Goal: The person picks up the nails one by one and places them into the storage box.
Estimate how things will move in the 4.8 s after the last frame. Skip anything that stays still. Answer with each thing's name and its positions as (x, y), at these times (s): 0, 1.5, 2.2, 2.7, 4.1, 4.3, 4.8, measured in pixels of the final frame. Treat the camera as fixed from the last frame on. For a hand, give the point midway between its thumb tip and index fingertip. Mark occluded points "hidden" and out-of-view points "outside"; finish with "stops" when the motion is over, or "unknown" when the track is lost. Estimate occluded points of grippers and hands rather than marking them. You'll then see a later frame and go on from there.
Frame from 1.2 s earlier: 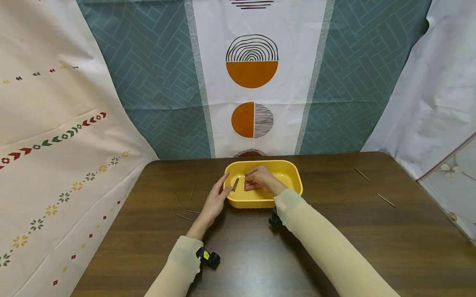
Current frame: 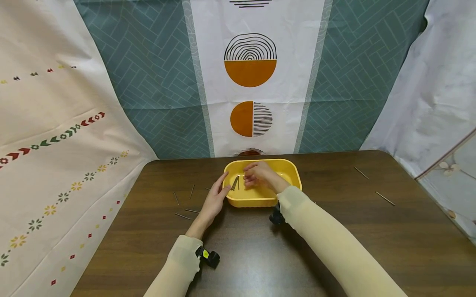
right hand: (241, 172) (265, 156) (290, 152) (308, 155) (351, 167) (359, 169) (374, 173)

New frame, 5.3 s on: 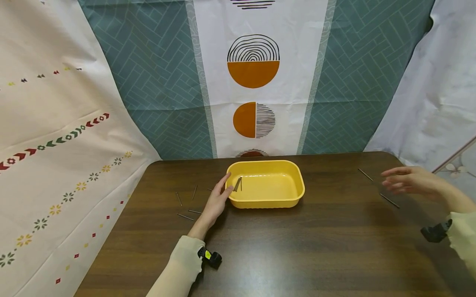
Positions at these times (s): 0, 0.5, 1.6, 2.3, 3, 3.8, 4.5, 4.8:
metal nail: (390, 200) (390, 200) (390, 200) (389, 199) (387, 199) (369, 184) (353, 179) (348, 176)

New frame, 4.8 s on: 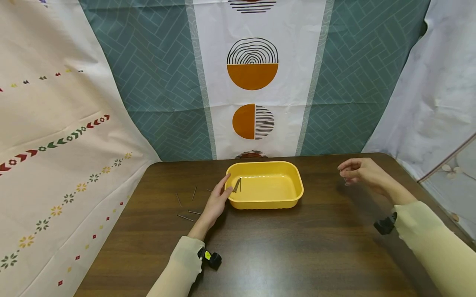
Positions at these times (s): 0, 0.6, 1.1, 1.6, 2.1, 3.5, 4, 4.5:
metal nail: (346, 177) (335, 173) (320, 172) (312, 169) (302, 168) (282, 168) (275, 169) (266, 170)
right hand: (338, 173) (328, 168) (313, 165) (306, 162) (297, 162) (277, 163) (270, 164) (261, 165)

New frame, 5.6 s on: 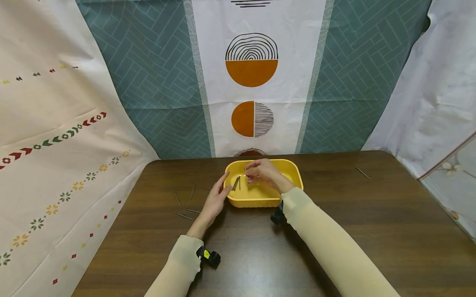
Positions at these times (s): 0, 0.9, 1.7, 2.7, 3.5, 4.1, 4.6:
metal nail: (247, 177) (247, 183) (240, 184) stops
right hand: (243, 171) (243, 177) (243, 175) (249, 169) (279, 158) (306, 155) (325, 156)

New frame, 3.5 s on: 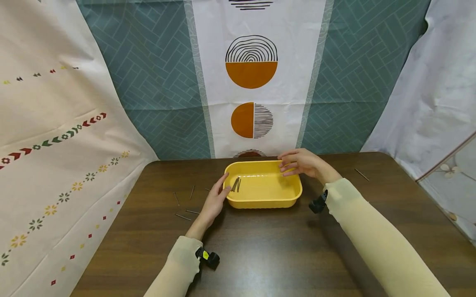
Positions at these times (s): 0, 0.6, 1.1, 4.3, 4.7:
right hand: (279, 160) (306, 156) (324, 158) unknown

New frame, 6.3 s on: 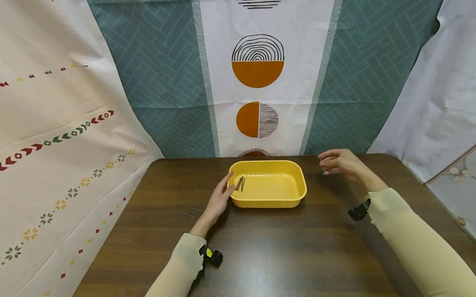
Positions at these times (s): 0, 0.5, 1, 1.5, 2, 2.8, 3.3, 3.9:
metal nail: (323, 167) (307, 169) (291, 170) (277, 173) (262, 177) (251, 182) (250, 183) (246, 184)
right hand: (318, 160) (303, 161) (286, 163) (272, 168) (258, 170) (248, 176) stops

